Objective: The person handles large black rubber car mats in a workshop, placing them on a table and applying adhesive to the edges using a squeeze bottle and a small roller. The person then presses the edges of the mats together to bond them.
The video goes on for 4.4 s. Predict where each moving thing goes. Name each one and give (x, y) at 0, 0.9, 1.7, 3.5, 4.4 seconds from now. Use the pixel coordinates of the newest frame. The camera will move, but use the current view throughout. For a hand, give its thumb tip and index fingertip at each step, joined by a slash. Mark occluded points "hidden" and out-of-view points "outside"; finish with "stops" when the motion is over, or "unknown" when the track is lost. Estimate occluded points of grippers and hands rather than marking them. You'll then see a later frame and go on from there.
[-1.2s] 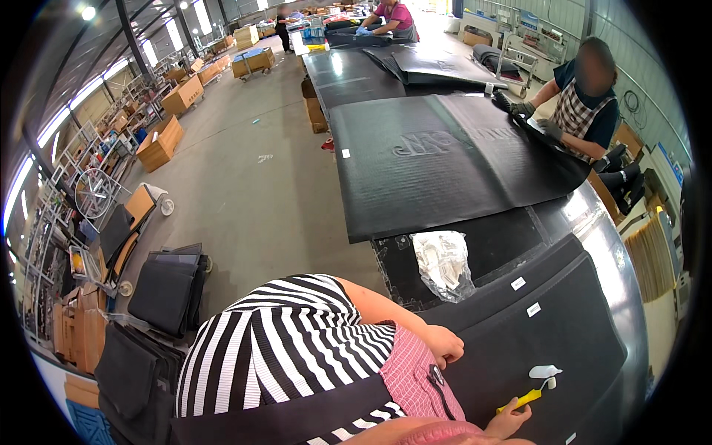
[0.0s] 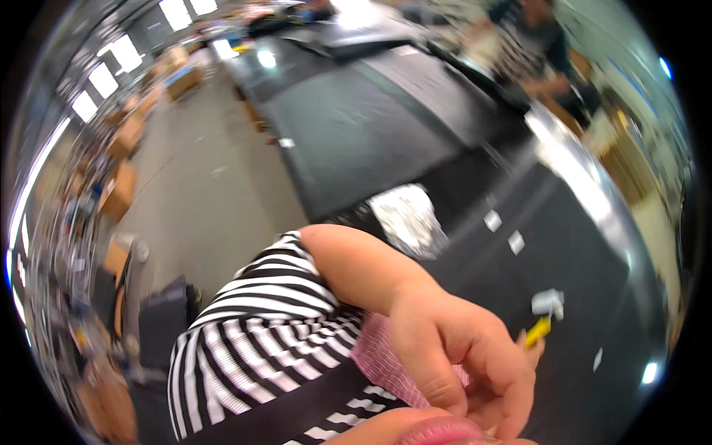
small roller with yellow handle: (540, 329) (504, 266) stops
left hand: (445, 422)/(493, 441) (446, 308)/(459, 304) (440, 317)/(456, 308) stops
right hand: (525, 333)/(539, 335) (483, 286)/(507, 270) (493, 276)/(510, 268) (497, 281)/(508, 272) (500, 278)/(508, 266)

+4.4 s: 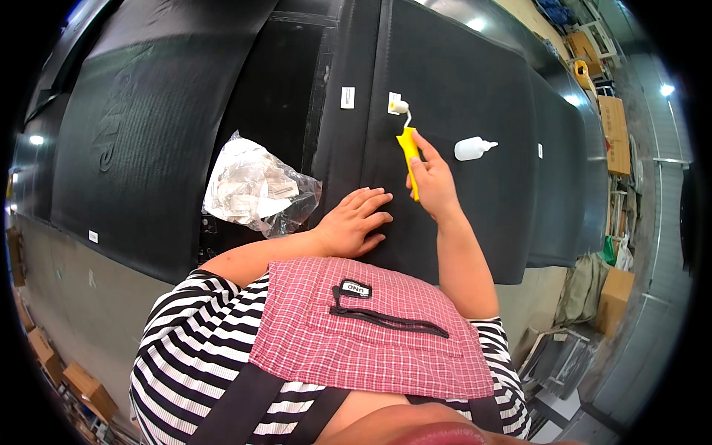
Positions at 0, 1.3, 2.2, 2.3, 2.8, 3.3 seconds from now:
small roller with yellow handle: (408, 144) (455, 214) (395, 171) (373, 144) (364, 130) (360, 127)
left hand: (381, 237)/(390, 218) (376, 233)/(386, 217) (360, 257)/(367, 241) stops
right hand: (413, 158)/(412, 135) (439, 239)/(447, 226) (395, 195)/(402, 157) (376, 164)/(378, 130) (369, 144)/(366, 116) (369, 144)/(362, 115)

